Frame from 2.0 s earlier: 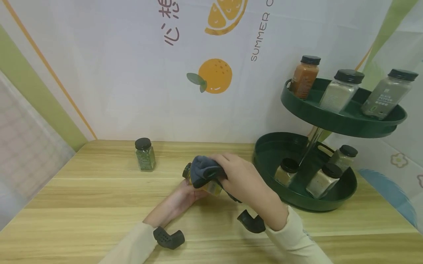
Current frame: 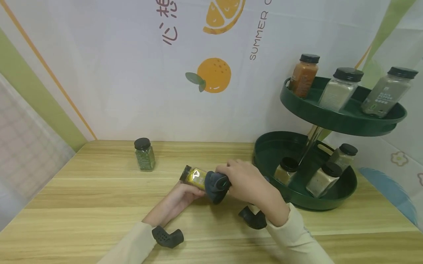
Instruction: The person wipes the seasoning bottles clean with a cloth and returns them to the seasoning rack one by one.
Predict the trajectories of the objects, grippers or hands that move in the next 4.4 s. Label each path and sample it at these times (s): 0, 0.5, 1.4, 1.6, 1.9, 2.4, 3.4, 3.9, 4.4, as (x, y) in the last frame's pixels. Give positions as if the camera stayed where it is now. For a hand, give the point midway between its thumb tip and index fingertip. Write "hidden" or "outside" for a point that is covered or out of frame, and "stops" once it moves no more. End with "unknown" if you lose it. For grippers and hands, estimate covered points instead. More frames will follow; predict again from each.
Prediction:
yellow seasoning bottle with black cap: (198, 178) (203, 182) (199, 180) (200, 180) (200, 180) (198, 179) (189, 175) (200, 180) hidden
dark blue-gray cloth: (216, 186) (224, 173) (220, 183) (224, 181) (196, 179) (215, 187) (200, 184) (224, 191) (197, 182)
left hand: (201, 186) (203, 187) (201, 186) (201, 186) (203, 177) (201, 186) (201, 181) (201, 186) unknown
right hand: (221, 183) (230, 172) (228, 186) (230, 181) (204, 178) (221, 187) (205, 184) (227, 189) (202, 180)

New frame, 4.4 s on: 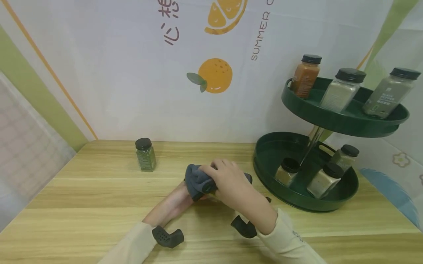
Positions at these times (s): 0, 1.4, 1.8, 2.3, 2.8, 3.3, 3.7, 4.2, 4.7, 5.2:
yellow seasoning bottle with black cap: hidden (192, 177) (202, 180) (200, 182) (210, 193) (210, 196) (199, 180) (211, 193) (201, 180) (205, 184)
dark blue-gray cloth: (198, 182) (205, 187) (221, 192) (214, 177) (203, 180) (200, 183) (215, 184) (204, 179) (216, 184) (224, 181)
right hand: (203, 180) (211, 185) (225, 192) (222, 177) (213, 179) (211, 182) (220, 184) (214, 177) (221, 182) (227, 178)

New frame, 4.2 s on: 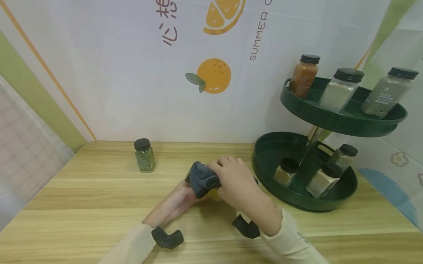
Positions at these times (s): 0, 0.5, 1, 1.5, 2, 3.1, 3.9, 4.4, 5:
yellow seasoning bottle with black cap: (210, 194) (200, 180) (204, 184) (196, 178) (205, 185) (203, 184) (188, 179) (201, 186) (204, 181)
dark blue-gray cloth: (203, 179) (215, 184) (223, 181) (204, 192) (227, 195) (220, 187) (200, 181) (209, 180) (227, 185)
left hand: (201, 187) (202, 187) (204, 188) (199, 187) (204, 188) (202, 188) (200, 185) (202, 184) (199, 178)
right hand: (213, 178) (220, 182) (226, 178) (209, 187) (232, 190) (224, 186) (208, 182) (217, 181) (235, 184)

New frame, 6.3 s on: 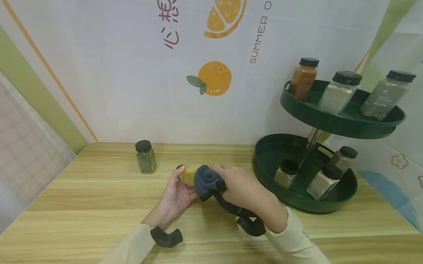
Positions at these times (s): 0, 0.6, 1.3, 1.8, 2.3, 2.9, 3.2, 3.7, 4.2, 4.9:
dark blue-gray cloth: (208, 182) (213, 169) (213, 184) (221, 171) (209, 176) (210, 181) (215, 188) (210, 171) (211, 183) (220, 184)
right hand: (213, 184) (219, 173) (219, 187) (225, 174) (214, 181) (215, 184) (221, 188) (216, 176) (217, 185) (228, 186)

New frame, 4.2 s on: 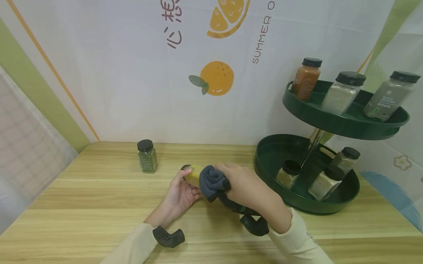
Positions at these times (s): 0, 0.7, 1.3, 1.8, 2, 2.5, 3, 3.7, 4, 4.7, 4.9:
yellow seasoning bottle with black cap: (195, 175) (198, 176) (190, 174) (193, 174) (195, 175) (193, 174) (191, 174) (190, 171) (187, 170) (193, 173) (193, 174)
dark blue-gray cloth: (213, 183) (222, 184) (209, 181) (218, 185) (227, 178) (211, 166) (211, 175) (212, 166) (203, 180) (223, 169) (213, 168)
left hand: (192, 174) (193, 173) (193, 173) (188, 169) (188, 170) (190, 169) (186, 167) (186, 166) (185, 167) (187, 167) (190, 169)
right hand: (219, 185) (230, 186) (215, 184) (227, 186) (234, 180) (214, 173) (215, 180) (215, 172) (208, 182) (227, 172) (216, 172)

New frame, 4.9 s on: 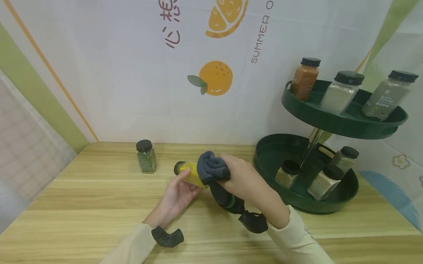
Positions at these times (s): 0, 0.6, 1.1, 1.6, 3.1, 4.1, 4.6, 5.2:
dark blue-gray cloth: (212, 168) (212, 175) (215, 185) (204, 182) (210, 174) (207, 181) (224, 174) (210, 185)
right hand: (215, 172) (213, 179) (222, 187) (207, 182) (212, 178) (213, 183) (230, 174) (216, 184)

